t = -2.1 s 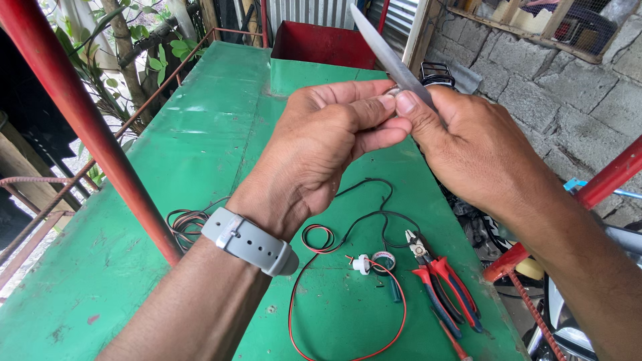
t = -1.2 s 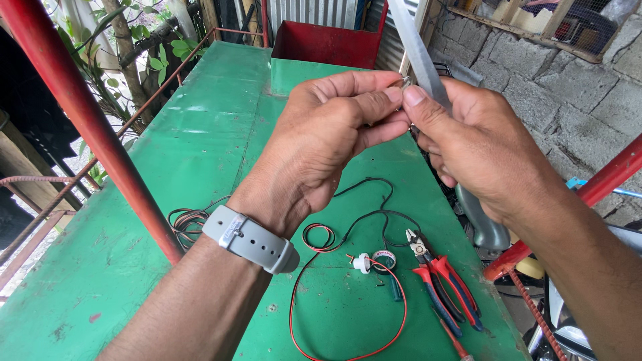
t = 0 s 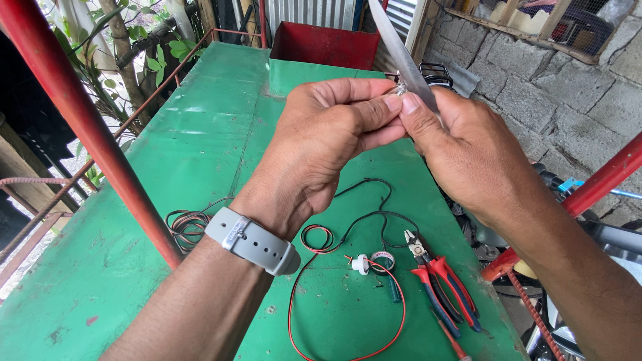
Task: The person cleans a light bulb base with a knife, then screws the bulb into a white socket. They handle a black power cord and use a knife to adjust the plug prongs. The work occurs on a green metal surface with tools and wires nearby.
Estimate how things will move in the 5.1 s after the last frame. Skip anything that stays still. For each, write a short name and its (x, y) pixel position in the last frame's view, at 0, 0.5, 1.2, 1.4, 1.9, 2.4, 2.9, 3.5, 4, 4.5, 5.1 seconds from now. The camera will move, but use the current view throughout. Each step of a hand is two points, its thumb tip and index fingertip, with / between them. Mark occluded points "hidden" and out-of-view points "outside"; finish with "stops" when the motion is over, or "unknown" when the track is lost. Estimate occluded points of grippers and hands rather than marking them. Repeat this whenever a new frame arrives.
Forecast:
silver kitchen knife: (429, 102) (430, 104) (439, 109) (446, 121) (436, 125) (449, 108) (449, 133) (445, 129) (438, 98) (433, 94) (427, 115)
small clear light bulb with brass base: (398, 90) (400, 94) (401, 94) (401, 95) (396, 93) (399, 98) (402, 108) (403, 90) (400, 87) (399, 88) (399, 81)
left hand: (394, 96)/(399, 91) (401, 99)/(403, 91) (402, 107)/(399, 87) (403, 109)/(397, 84) (404, 104)/(392, 83) (407, 113)/(396, 90) (381, 103)/(402, 89) (384, 91)/(403, 62) (383, 88)/(398, 63) (381, 88)/(395, 66) (382, 82)/(398, 61)
right hand: (403, 100)/(398, 121) (406, 105)/(399, 120) (414, 105)/(402, 124) (459, 73)/(414, 110) (436, 88)/(414, 104) (415, 95)/(415, 116) (426, 87)/(415, 110) (431, 83)/(411, 115) (421, 88)/(421, 143) (423, 89)/(427, 146) (434, 77)/(424, 142)

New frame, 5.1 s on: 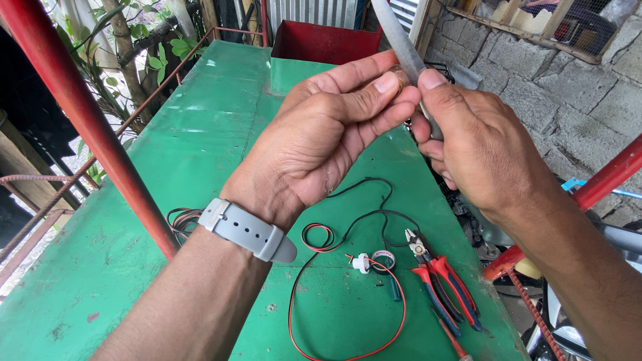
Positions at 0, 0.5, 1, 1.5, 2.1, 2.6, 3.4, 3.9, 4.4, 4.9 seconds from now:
silver kitchen knife: (427, 112) (423, 110) (424, 112) (423, 112) (420, 102) (417, 98) (411, 93) stops
small clear light bulb with brass base: (399, 78) (396, 81) (394, 78) (392, 81) (396, 75) (389, 79) (385, 82) stops
left hand: (382, 79)/(399, 58) (379, 82)/(395, 62) (381, 80)/(398, 57) (390, 86)/(402, 63) (385, 79)/(397, 61) (385, 84)/(393, 65) (392, 87)/(398, 68) (397, 87)/(407, 74) (397, 88)/(405, 72) (398, 91)/(401, 71)
right hand: (435, 74)/(424, 139) (433, 78)/(423, 143) (435, 83)/(420, 146) (434, 86)/(417, 140) (434, 83)/(423, 139) (433, 84)/(417, 138) (427, 89)/(415, 149) (428, 88)/(422, 149) (424, 89)/(421, 152) (425, 89)/(424, 148)

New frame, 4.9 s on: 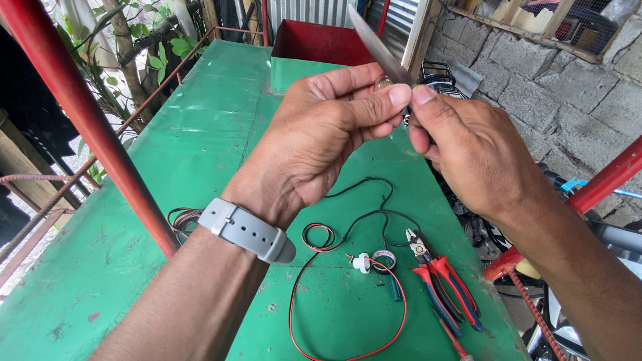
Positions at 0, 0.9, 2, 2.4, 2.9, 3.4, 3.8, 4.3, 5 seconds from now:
silver kitchen knife: (410, 90) (408, 91) (406, 91) (416, 93) (410, 96) (439, 119) (447, 118) (426, 123) (431, 103)
small clear light bulb with brass base: (383, 84) (382, 85) (381, 86) (389, 80) (385, 88) (397, 100) (388, 102) (382, 95) (390, 86)
left hand: (398, 92)/(400, 72) (395, 89)/(404, 75) (389, 88)/(398, 75) (385, 86)/(397, 68) (387, 94)/(398, 62) (388, 99)/(404, 68) (376, 103)/(392, 71) (365, 94)/(387, 66) (369, 93)/(390, 71)
right hand: (425, 90)/(424, 149) (424, 94)/(422, 153) (422, 96)/(419, 147) (430, 86)/(417, 146) (428, 93)/(422, 156) (452, 73)/(415, 131) (455, 78)/(423, 102) (422, 88)/(408, 110) (395, 99)/(416, 131)

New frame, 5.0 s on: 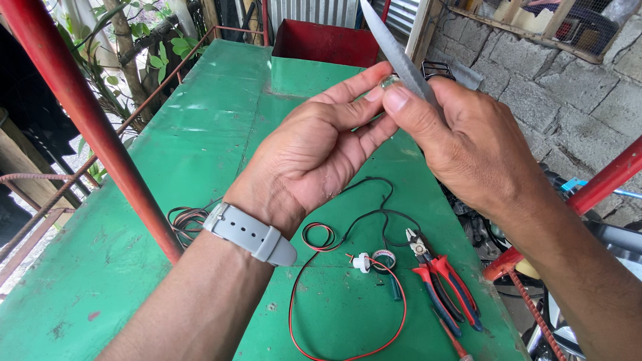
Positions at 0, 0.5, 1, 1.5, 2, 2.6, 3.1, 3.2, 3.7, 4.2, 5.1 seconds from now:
silver kitchen knife: (431, 102) (428, 107) (425, 109) (422, 113) (426, 110) (424, 111) (426, 109) (426, 107) (422, 114) (428, 113) (428, 113)
small clear light bulb with brass base: (390, 85) (389, 90) (391, 95) (390, 100) (391, 96) (390, 96) (390, 93) (390, 91) (385, 101) (394, 97) (395, 98)
left hand: (369, 93)/(390, 71) (370, 96)/(385, 74) (367, 103)/(381, 79) (371, 103)/(388, 79) (372, 101)/(390, 82) (374, 102)/(391, 81) (372, 101)/(389, 85) (375, 97)/(393, 84) (369, 106)/(383, 91) (371, 106)/(386, 80) (374, 106)/(391, 81)
right hand: (395, 98)/(417, 131) (383, 109)/(421, 135) (382, 112)/(414, 137) (382, 116)/(414, 142) (385, 112)/(418, 138) (384, 114)/(417, 144) (385, 110)/(412, 141) (388, 106)/(409, 132) (385, 118)/(413, 148) (383, 118)/(415, 146) (381, 115)/(416, 141)

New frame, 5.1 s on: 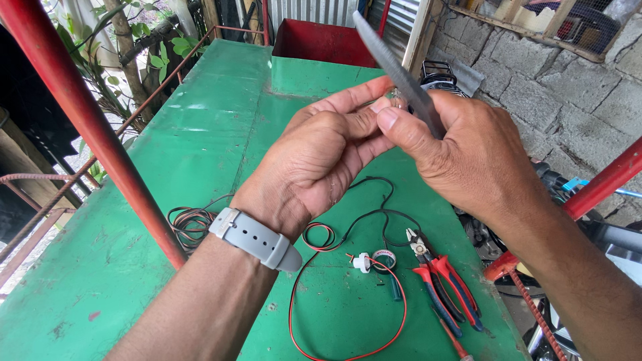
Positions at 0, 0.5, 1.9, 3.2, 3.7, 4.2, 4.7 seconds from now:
silver kitchen knife: (428, 114) (430, 115) (426, 131) (438, 132) (432, 129) (427, 129) (416, 135)
small clear light bulb with brass base: (395, 99) (396, 100) hidden (360, 119) (391, 96) (393, 95) (399, 89)
left hand: (374, 107)/(392, 82) (373, 108)/(392, 82) (403, 91)/(410, 108) (354, 84)/(371, 102) (378, 98)/(390, 92) (382, 99)/(381, 86) (383, 91)/(380, 87)
right hand: (381, 116)/(416, 142) (382, 121)/(421, 147) (383, 145)/(390, 155) (438, 82)/(397, 118) (441, 95)/(407, 99) (431, 97)/(402, 95) (409, 103)/(386, 95)

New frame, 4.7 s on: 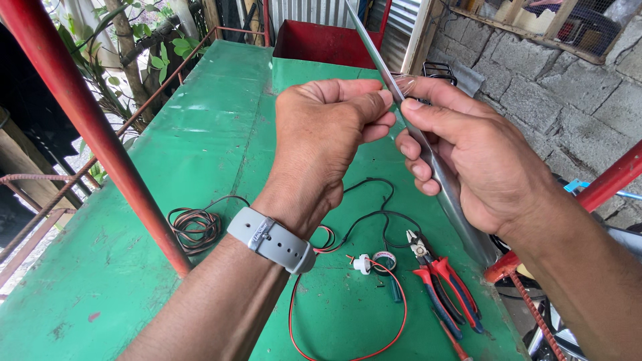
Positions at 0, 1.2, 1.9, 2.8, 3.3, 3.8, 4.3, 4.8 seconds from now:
silver kitchen knife: (417, 136) (433, 133) (428, 133) (427, 145) (439, 135) (430, 106) (422, 101) (418, 98)
small clear light bulb with brass base: (400, 90) (395, 100) (391, 103) (387, 125) (380, 108) (386, 113) stops
left hand: (384, 93)/(382, 89) (379, 104)/(378, 99) (375, 103)/(381, 101) (386, 116)/(387, 102) (367, 97)/(390, 81) (370, 94)/(401, 87) (370, 104)/(403, 98) (371, 102)/(402, 96)
right hand: (410, 104)/(388, 97) (431, 95)/(408, 106) (426, 102)/(410, 104) (425, 112)/(408, 128) (435, 98)/(415, 126) (407, 99)/(410, 143) (405, 106)/(414, 153) (403, 104)/(421, 158)

